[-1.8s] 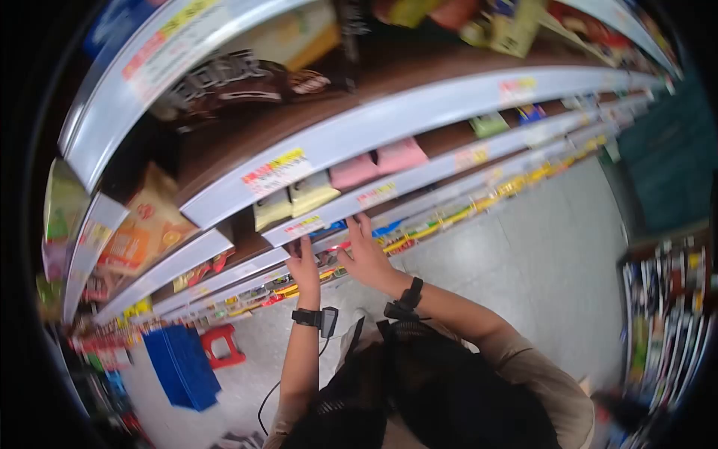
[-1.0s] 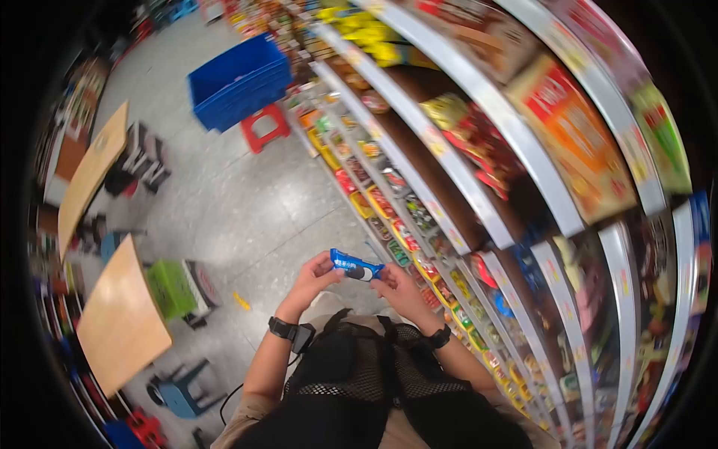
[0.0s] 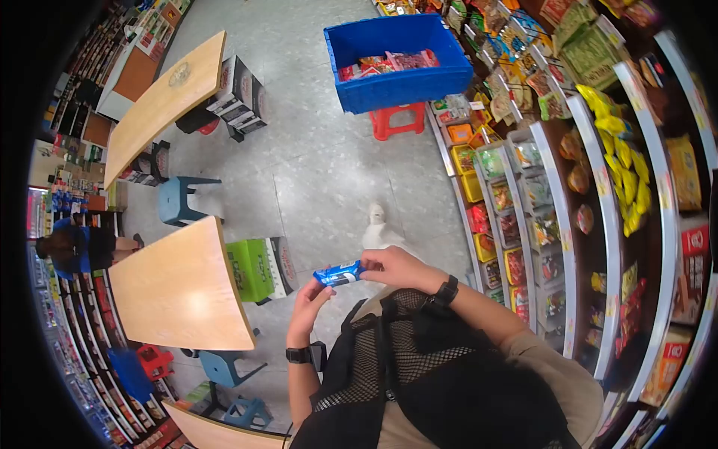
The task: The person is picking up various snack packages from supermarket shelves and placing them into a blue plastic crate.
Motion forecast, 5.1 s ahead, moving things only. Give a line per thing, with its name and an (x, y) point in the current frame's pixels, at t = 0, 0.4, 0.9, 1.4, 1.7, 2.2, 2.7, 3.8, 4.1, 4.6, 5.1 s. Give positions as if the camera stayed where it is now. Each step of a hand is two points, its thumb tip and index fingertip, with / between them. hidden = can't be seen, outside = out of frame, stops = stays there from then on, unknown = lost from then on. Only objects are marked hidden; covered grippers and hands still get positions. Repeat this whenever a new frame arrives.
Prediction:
small blue Oreo pack (white cream): (339, 274) (307, 143) (287, 81) (326, 36) (349, 40) (346, 33) hidden hidden hidden hidden hidden
left hand: (330, 288)/(329, 270) (298, 152)/(299, 149) (276, 82)/(278, 83) (309, 27)/(313, 24) (333, 25)/(341, 21) (286, 28)/(286, 29) (278, 15)/(278, 18) outside outside outside outside
right hand: (366, 275)/(366, 267) (331, 135)/(337, 132) (291, 67)/(298, 65) (318, 30)/(333, 28) (346, 38)/(354, 39) (348, 46)/(347, 50) outside outside outside outside outside

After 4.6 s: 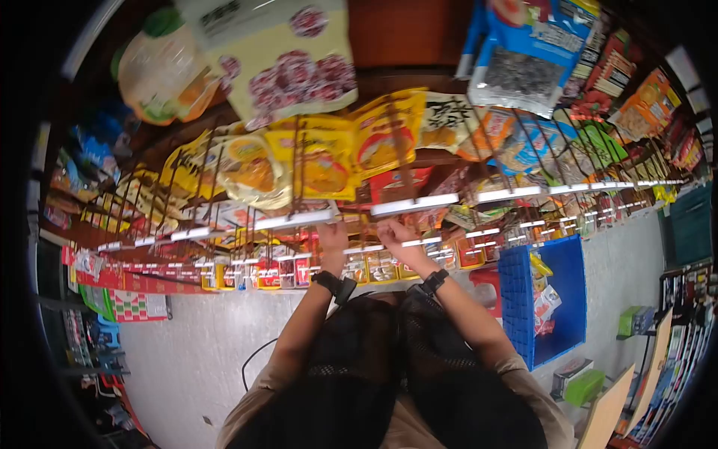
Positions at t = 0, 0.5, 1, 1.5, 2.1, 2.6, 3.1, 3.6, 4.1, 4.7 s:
dark red and pink snack pouch: (365, 226) (301, 216) (308, 210) (309, 215) (309, 215) (309, 215) (309, 215) (309, 215) hidden hidden
white and orange fish snack pouch: hidden hidden (265, 206) (280, 217) (311, 296) (366, 306) (464, 347) (498, 365) (534, 361) (535, 301)
left hand: (341, 220)/(334, 215) (270, 218)/(256, 209) (233, 235)/(222, 232) (228, 234)/(226, 228) (262, 313)/(271, 309) (335, 336)/(346, 323) (489, 399)/(492, 390) (533, 403)/(530, 399) (567, 368)/(565, 368) (561, 341)/(557, 337)
right hand: (382, 234)/(381, 224) (315, 215)/(322, 197) (309, 232)/(322, 222) (267, 264)/(280, 245) (274, 307)/(277, 304) (343, 339)/(344, 326) (478, 426)/(479, 414) (523, 425)/(519, 419) (569, 382)/(566, 383) (583, 367)/(578, 366)

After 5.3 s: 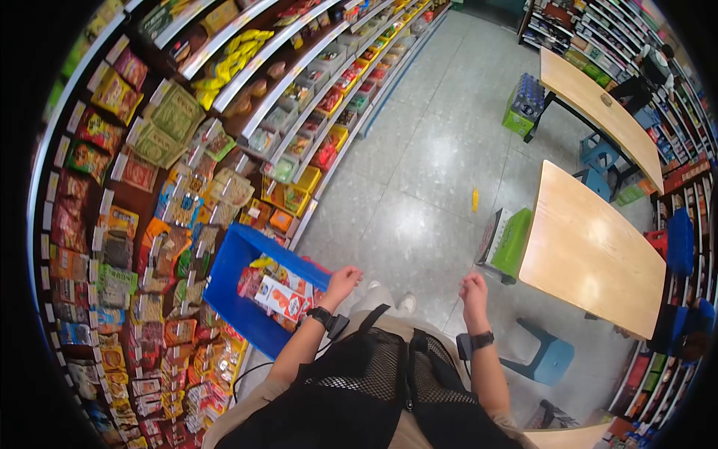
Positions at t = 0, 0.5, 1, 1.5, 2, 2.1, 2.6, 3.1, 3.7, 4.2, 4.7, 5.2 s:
small blue Oreo pack (chocolate cream): hidden hidden hidden hidden hidden hidden outside outside outside (369, 12) (373, 45) (297, 111)
left hand: (358, 273)/(361, 275) (356, 237)/(359, 243) (383, 155)/(384, 160) (368, 180)/(363, 183) (405, 50)/(407, 53) (400, 43)/(401, 45) (367, 0)/(366, 0) outside outside (374, 9)/(368, 15) (379, 42)/(378, 48) (306, 102)/(306, 114)
right hand: (466, 281)/(466, 280) (490, 223)/(490, 221) (508, 199)/(506, 203) (505, 149)/(504, 150) (478, 73)/(476, 72) (474, 69)/(473, 69) (438, 22)/(436, 22) outside outside (369, 9)/(363, 15) (371, 40)/(365, 50) (295, 100)/(285, 115)

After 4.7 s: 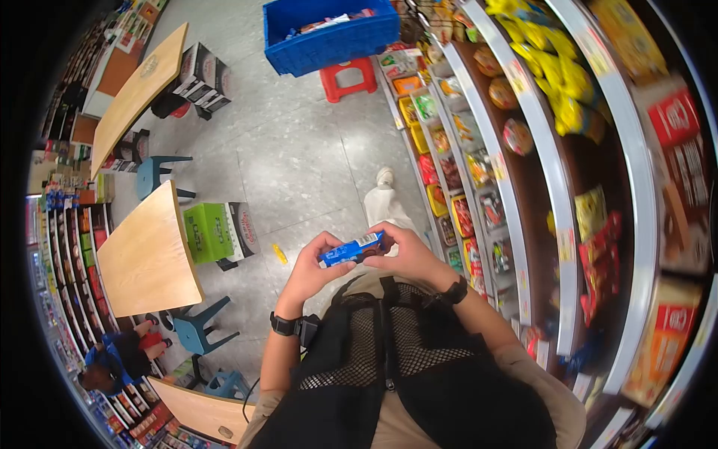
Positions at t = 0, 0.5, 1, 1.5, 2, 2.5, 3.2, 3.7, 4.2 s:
small blue Oreo pack (chocolate cream): (352, 249) (317, 70) (318, 35) (301, 35) stops
cream Franzzi biscuit pack: (603, 387) (603, 387) (603, 387) (603, 387) (603, 387) (603, 387) (603, 387) (605, 385) (599, 373)
left hand: (352, 266)/(343, 252) (306, 55)/(303, 54) (296, 16)/(297, 19) (283, 23)/(279, 22) (334, 18)/(333, 22) (417, 165)/(417, 167) (546, 348)/(553, 353) (603, 386)/(614, 363) (602, 374)/(607, 362)
right hand: (369, 261)/(368, 236) (328, 48)/(331, 37) (321, 13)/(328, 12) (308, 15)/(317, 15) (351, 188)/(351, 191) (289, 247)/(291, 243) (372, 355)/(374, 351) (551, 409)/(565, 410) (567, 411)/(595, 400)

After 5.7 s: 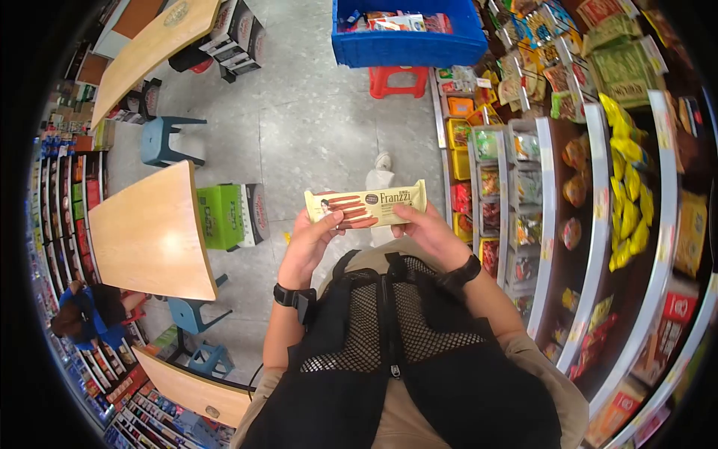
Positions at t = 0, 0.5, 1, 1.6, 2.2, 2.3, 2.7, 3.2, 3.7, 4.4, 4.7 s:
cream Franzzi biscuit pack: (366, 207) (350, 66) (372, 44) (395, 46) stops
left hand: (339, 211)/(339, 195) (336, 19)/(337, 21) outside outside/(343, 1) (425, 73)/(422, 78) (441, 109)/(436, 114) (473, 217)/(466, 217) (513, 324)/(506, 321) (577, 382)/(578, 385) (576, 386)/(585, 380) (572, 389)/(583, 383)
right hand: (398, 203)/(387, 201) (389, 20)/(382, 27) (393, 2)/(403, 5) (399, 95)/(406, 98) (353, 220)/(349, 217) (349, 243)/(346, 240) (306, 255)/(307, 250) (341, 289)/(340, 284) (504, 379)/(504, 375) (572, 391)/(573, 389) (571, 391)/(574, 391)

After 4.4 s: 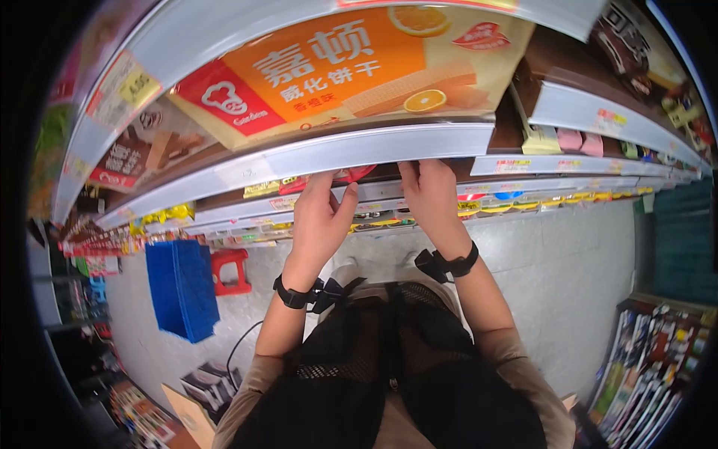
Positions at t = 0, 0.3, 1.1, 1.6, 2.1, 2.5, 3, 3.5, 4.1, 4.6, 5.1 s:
red snack bag: (357, 174) (363, 172) (201, 339) (188, 359) (155, 319) (165, 314) (170, 337) hidden hidden hidden hidden
left hand: (352, 189)/(344, 165) (360, 196)/(347, 169) (196, 348)/(197, 340) (183, 364)/(183, 360) (151, 339)/(155, 337) (162, 323)/(169, 322) (237, 393)/(240, 391) (239, 413)/(241, 410) (186, 392)/(189, 392) (153, 366)/(155, 366) (153, 356)/(156, 355)
right hand: (396, 163)/(401, 153) (391, 170)/(395, 158) (214, 338)/(204, 337) (186, 354)/(188, 349) (150, 309)/(152, 305) (160, 311)/(165, 308) (175, 336)/(178, 335) (177, 365)/(180, 364) (144, 336)/(147, 337) (137, 326)/(139, 326) (146, 312)/(150, 310)

